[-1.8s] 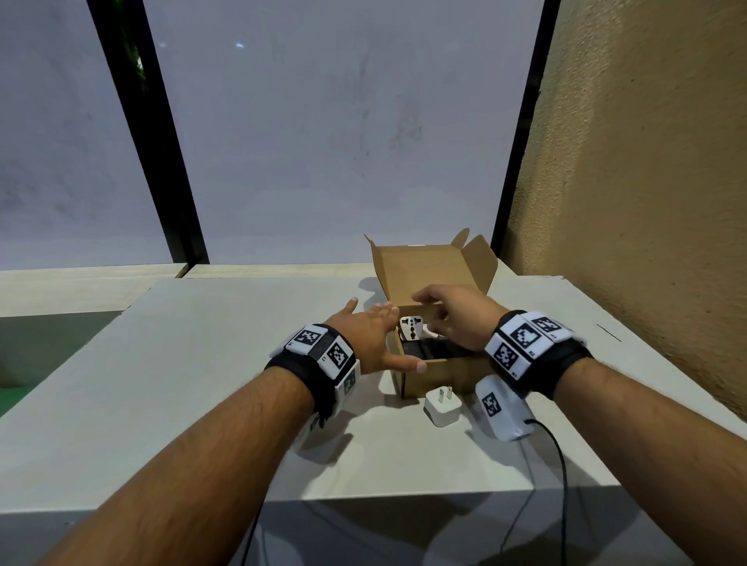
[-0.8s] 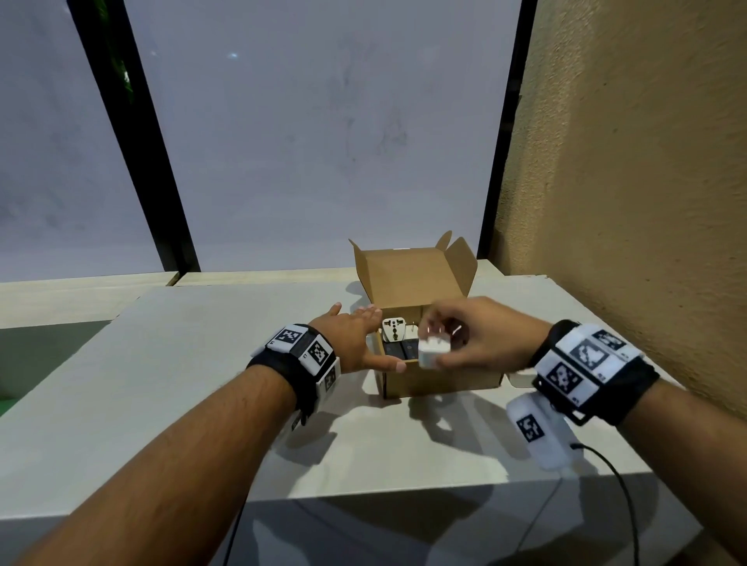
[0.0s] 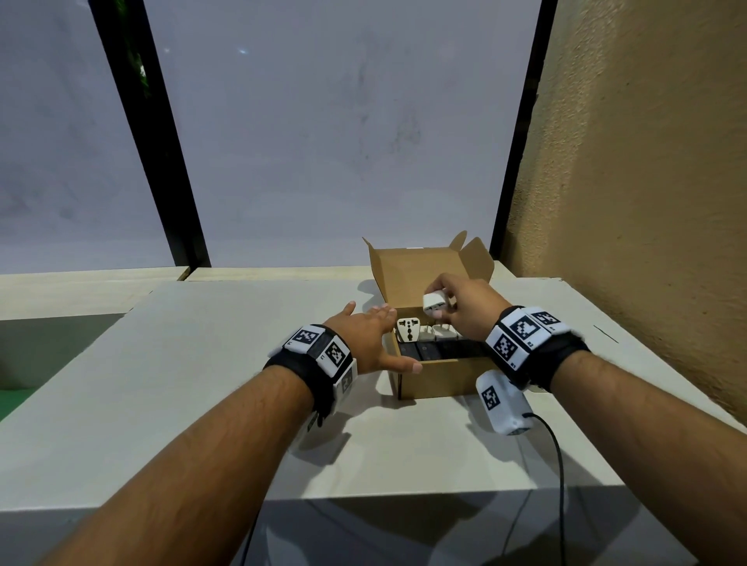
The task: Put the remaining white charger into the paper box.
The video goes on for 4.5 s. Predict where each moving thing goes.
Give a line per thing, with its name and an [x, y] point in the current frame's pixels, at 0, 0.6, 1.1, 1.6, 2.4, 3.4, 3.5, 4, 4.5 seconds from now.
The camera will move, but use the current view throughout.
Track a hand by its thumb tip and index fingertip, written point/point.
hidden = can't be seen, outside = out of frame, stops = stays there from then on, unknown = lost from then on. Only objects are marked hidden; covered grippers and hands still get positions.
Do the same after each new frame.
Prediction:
white plug charger: [435, 303] [430, 324] stops
white plug charger: [547, 377] [547, 377] [547, 377] [547, 377] [550, 289] [455, 327] stops
right hand: [431, 311]/[430, 294] [429, 321]/[429, 309] [424, 327]/[426, 316] [507, 306]/[499, 298] [546, 300]/[528, 276] [462, 322]/[450, 314] stops

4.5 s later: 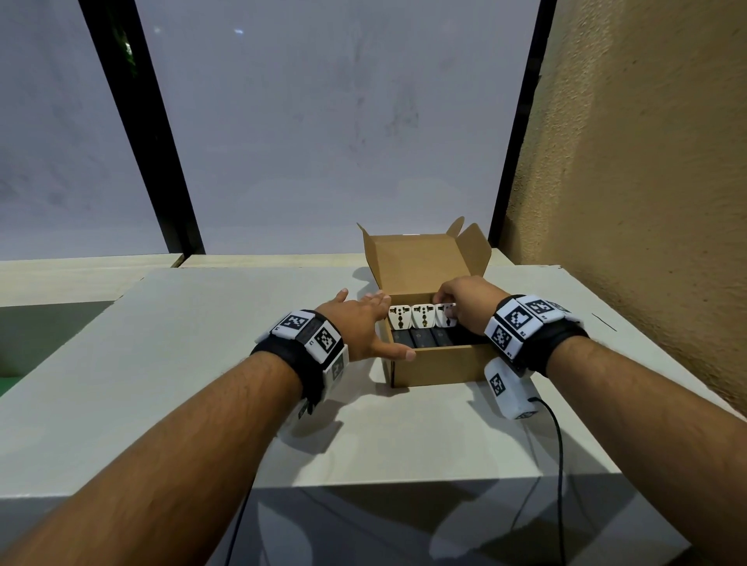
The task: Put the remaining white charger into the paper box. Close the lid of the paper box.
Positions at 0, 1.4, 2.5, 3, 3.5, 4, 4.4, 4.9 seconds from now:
brown cardboard storage box: [435, 319] [445, 303] [452, 338] stops
left hand: [414, 352]/[391, 295] [370, 298]/[382, 256] [367, 321]/[405, 335] [396, 346]/[406, 350] [403, 351]/[404, 351] [404, 365]/[390, 345] [406, 380]/[379, 339] [403, 383]/[385, 338]
right hand: [454, 310]/[440, 303] [521, 309]/[500, 257] [525, 291]/[503, 328] [512, 308]/[502, 342] [503, 317]/[503, 345] [525, 351]/[520, 329] [520, 354]/[515, 335] [518, 355]/[514, 341]

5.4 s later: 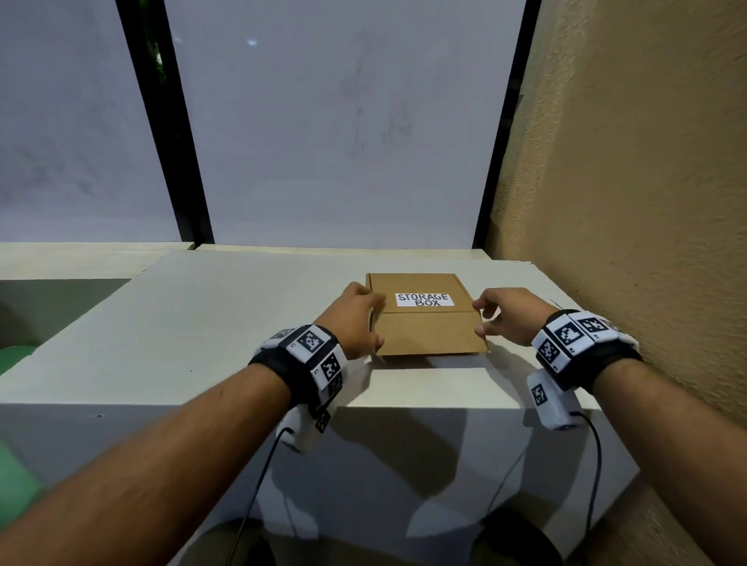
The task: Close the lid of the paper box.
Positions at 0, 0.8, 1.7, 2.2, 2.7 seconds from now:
left hand: [385, 340]/[385, 299] [377, 351]/[387, 301] [377, 342]/[388, 300] [388, 313]/[389, 301] [389, 321]/[389, 283]
right hand: [476, 330]/[476, 307] [475, 341]/[461, 300] [469, 333]/[455, 290] [466, 331]/[453, 291] [460, 341]/[443, 288]

